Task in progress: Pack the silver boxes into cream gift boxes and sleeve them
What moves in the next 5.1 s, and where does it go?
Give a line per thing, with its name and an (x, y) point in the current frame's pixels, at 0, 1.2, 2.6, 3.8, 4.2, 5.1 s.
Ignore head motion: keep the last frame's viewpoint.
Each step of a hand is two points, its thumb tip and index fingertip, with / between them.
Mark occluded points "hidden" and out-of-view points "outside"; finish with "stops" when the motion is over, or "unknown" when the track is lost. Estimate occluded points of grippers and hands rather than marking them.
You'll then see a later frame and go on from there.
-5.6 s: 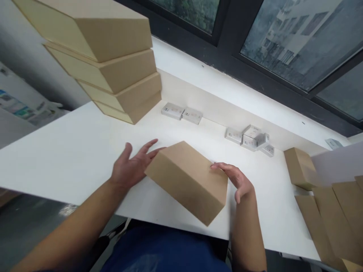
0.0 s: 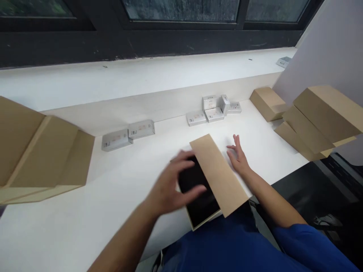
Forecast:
cream gift box with hinged lid: (211, 181) (206, 185) (204, 187) (201, 187) stops
small silver box: (116, 140) (114, 138) (148, 125) (155, 124) stops
small silver box: (234, 107) (234, 107) (234, 107) (234, 107) (234, 107) (230, 118)
left hand: (198, 183)/(192, 164) (130, 144)/(99, 138) (153, 132)/(140, 123) (159, 136)/(145, 121) (157, 134)/(147, 123) (157, 134)/(146, 122)

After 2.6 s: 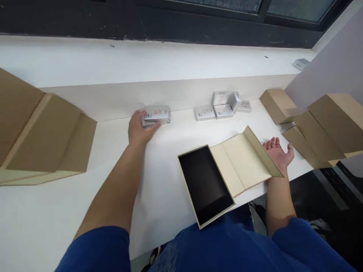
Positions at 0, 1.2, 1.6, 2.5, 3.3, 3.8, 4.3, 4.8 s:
small silver box: (155, 116) (162, 115) stops
small silver box: (235, 101) (235, 101) (235, 101) (232, 107) (246, 111) (249, 115) (251, 109) (259, 113)
small silver box: (244, 107) (244, 107) (244, 106) (240, 117) stops
left hand: (159, 123)/(145, 112) (165, 128)/(151, 111) (163, 126)/(153, 113) stops
right hand: (292, 142)/(279, 140) (251, 112)/(256, 106) (237, 115)/(243, 103) (230, 110)/(235, 98) (250, 120)/(248, 103) (255, 123)/(256, 114) (261, 117)/(255, 103) (257, 123)/(266, 110)

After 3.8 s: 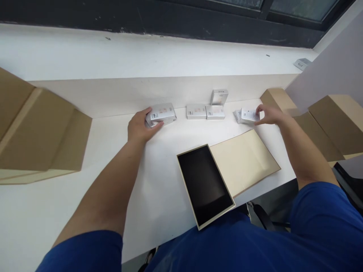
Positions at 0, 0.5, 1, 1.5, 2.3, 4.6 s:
small silver box: (250, 115) (251, 109) (259, 113) (259, 113) (258, 113) (248, 113)
right hand: (255, 123)/(257, 113) (261, 117)/(256, 102) (257, 123)/(267, 110) (245, 124)/(239, 112) (251, 117)/(255, 111) (256, 108)/(256, 113)

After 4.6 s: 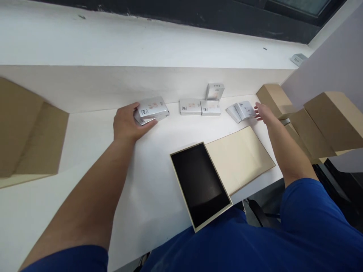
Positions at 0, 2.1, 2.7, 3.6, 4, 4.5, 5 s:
small silver box: hidden hidden (126, 107) (147, 111) (138, 114) (152, 126) (159, 125)
small silver box: (245, 110) (202, 171) (202, 182) (205, 193) stops
small silver box: (234, 114) (201, 189) (197, 192) (196, 199) stops
right hand: (253, 104)/(252, 110) (194, 192)/(209, 141) (186, 185)/(200, 174) (271, 149)/(269, 155) (274, 152)/(270, 156) (272, 152)/(273, 153) (271, 152)/(277, 150)

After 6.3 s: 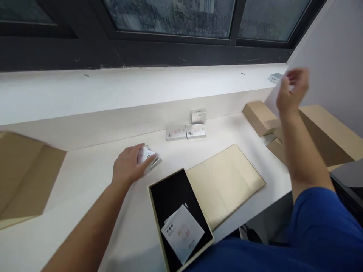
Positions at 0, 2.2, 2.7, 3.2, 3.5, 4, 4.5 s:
small silver box: (146, 155) (142, 164) (147, 163) (151, 161) (154, 160) (155, 159) (145, 154)
small silver box: (276, 78) (246, 74) (233, 70) (232, 111) (231, 131) (229, 129) (228, 129)
left hand: (152, 156)/(146, 144) (139, 163)/(136, 148) (144, 160)/(140, 151) (157, 165)/(149, 148) (165, 168)/(151, 144) (164, 167)/(144, 143) (159, 163)/(128, 139)
right hand: (286, 82)/(283, 86) (246, 81)/(252, 75) (233, 78)/(232, 70) unknown

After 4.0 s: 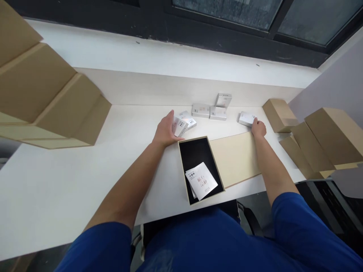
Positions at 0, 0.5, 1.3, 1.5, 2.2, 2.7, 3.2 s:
small silver box: (179, 127) (174, 119) (189, 120) (186, 122) (189, 138) (200, 154) (197, 161)
small silver box: (188, 120) (188, 120) (188, 120) (191, 127) (198, 143) (205, 157) hidden
left hand: (186, 135)/(172, 112) (185, 130)/(164, 103) (181, 124)/(193, 115) (182, 132)/(186, 120) (182, 145)/(192, 133) (189, 154)/(204, 150) (186, 161)/(203, 159)
right hand: (256, 118)/(252, 125) (262, 118)/(253, 124) (263, 114)/(254, 124) (261, 115)/(254, 124) (257, 120)/(256, 124) stops

